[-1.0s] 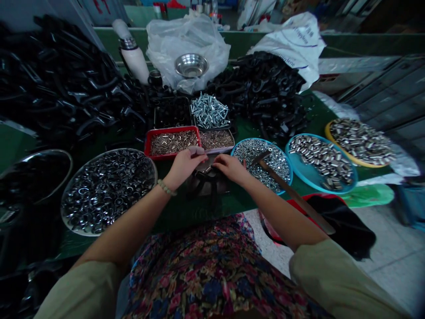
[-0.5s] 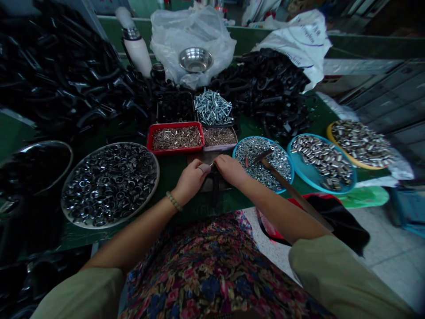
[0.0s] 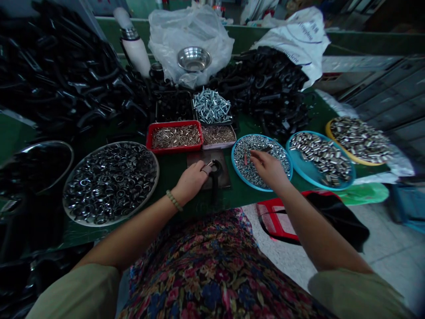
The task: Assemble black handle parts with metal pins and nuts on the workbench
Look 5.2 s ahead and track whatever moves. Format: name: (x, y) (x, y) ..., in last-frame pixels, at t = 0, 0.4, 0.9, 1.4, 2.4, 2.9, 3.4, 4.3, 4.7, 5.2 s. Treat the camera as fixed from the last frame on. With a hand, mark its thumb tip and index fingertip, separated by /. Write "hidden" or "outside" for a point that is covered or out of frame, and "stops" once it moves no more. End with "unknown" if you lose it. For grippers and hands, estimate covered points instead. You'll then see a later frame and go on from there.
wooden-handled hammer: (260, 153) (264, 161) (264, 162) (276, 179) (276, 179) (276, 179) (263, 155) (266, 163) (226, 158) (219, 153)
right hand: (250, 159)/(246, 153) (271, 168)/(269, 163) (270, 168)/(269, 165) (246, 161)/(241, 160) (214, 162)/(213, 162) (233, 153)/(230, 147) (259, 167)/(258, 156) (271, 172)/(272, 165) (235, 169)/(228, 156) (229, 168)/(223, 156)

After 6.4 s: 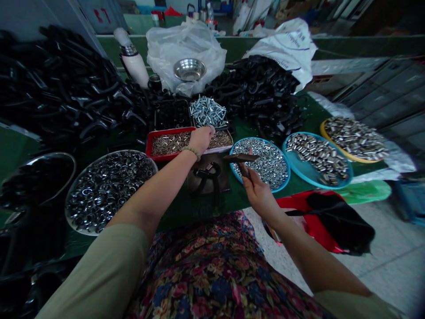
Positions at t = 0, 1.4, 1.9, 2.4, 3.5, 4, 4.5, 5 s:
wooden-handled hammer: (242, 167) (221, 178) (247, 173) (266, 169) stops
black two-armed handle assembly: (209, 175) (208, 178) (200, 179) hidden (212, 173) (214, 174) (212, 172) (205, 174)
left hand: (213, 134)/(213, 135) (198, 197)/(202, 183) (117, 178)/(120, 168) (52, 189)/(52, 185) unknown
right hand: (244, 178)/(240, 169) (229, 187)/(224, 172) unknown

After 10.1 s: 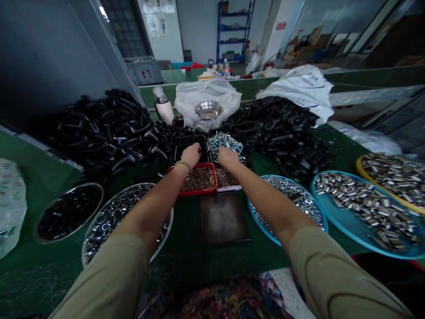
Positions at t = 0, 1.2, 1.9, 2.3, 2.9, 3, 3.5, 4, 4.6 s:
small black lever piece: (199, 149) (196, 234) (224, 242) (245, 244) (329, 258) (320, 256) (277, 252) (265, 247) (258, 255)
silver bolt: hidden (219, 239) (219, 230) (239, 233) (325, 242) (313, 241) (269, 236) (255, 239) (249, 248)
left hand: (201, 155)/(201, 150) (203, 241)/(202, 228) (165, 210)/(165, 208) (245, 247)/(235, 219) (293, 229)/(295, 229) (287, 226)/(291, 226) (269, 231)/(261, 226) (247, 240)/(249, 240) (236, 254)/(240, 249)
right hand: (219, 154)/(220, 152) (217, 229)/(214, 225) (226, 246)/(220, 241) (252, 260)/(240, 246) (332, 263)/(331, 252) (321, 261)/(318, 250) (280, 257)/(273, 246) (265, 253)/(256, 236) (257, 264)/(249, 248)

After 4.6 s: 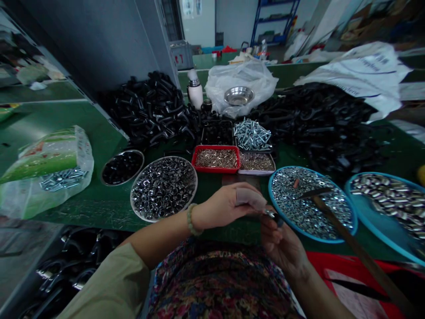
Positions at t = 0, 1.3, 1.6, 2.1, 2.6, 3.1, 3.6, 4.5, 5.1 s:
curved black handle part: hidden (159, 125) (231, 181) (236, 190) (239, 204) (244, 213) (238, 206) (239, 197) (240, 196)
small black lever piece: (278, 220) (271, 208) (249, 209) (262, 212) (258, 221) (262, 229) (251, 218) (244, 200) (245, 198)
silver bolt: (270, 214) (264, 197) (244, 202) (256, 205) (251, 212) (257, 223) (247, 214) hidden hidden
left hand: (259, 211)/(262, 209) (172, 131)/(174, 130) (239, 189)/(238, 182) (244, 191)/(241, 178) (254, 209)/(246, 198) (259, 229)/(249, 206) (252, 225)/(242, 191) (241, 208)/(245, 193) (242, 207)/(242, 187)
right hand: (276, 225)/(269, 215) (271, 209)/(269, 204) (259, 221)/(245, 213) (271, 227)/(254, 214) (260, 224)/(253, 216) (265, 230)/(260, 218) (250, 219)/(253, 213) (222, 158)/(222, 156) (235, 162)/(234, 163)

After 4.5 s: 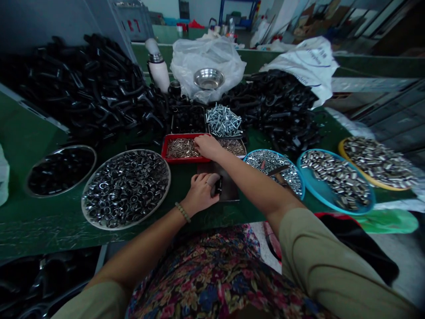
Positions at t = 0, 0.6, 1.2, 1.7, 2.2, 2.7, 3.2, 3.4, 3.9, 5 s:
wooden-handled hammer: (282, 181) (282, 181) (282, 181) (277, 177) (238, 178) (289, 192) stops
curved black handle part: (215, 184) (215, 183) (216, 186) (215, 184) (218, 185) (218, 171) (218, 169) (215, 171) (209, 177) (214, 177)
small black lever piece: (220, 187) (221, 185) (220, 188) (221, 187) (221, 188) (223, 183) (228, 173) (225, 173) hidden (219, 189)
shiny cylindrical metal nut: hidden hidden hidden hidden hidden hidden (292, 162) (257, 173) (218, 173) (208, 164)
left hand: (218, 195)/(220, 179) (218, 193)/(217, 174) (217, 193)/(216, 174) (217, 193)/(216, 172) (217, 193)/(220, 174) (214, 163)/(222, 163) (228, 173)/(217, 159) (223, 171)/(214, 160) (221, 180)/(207, 155) (216, 166)/(215, 167)
right hand: (196, 146)/(196, 145) (209, 150)/(208, 151) (220, 178)/(220, 178) (277, 184)/(277, 176) (241, 183)/(237, 176) (316, 172)/(316, 172) (294, 165)/(289, 164) (253, 175)/(252, 170) (222, 173)/(221, 170) (274, 135)/(275, 127)

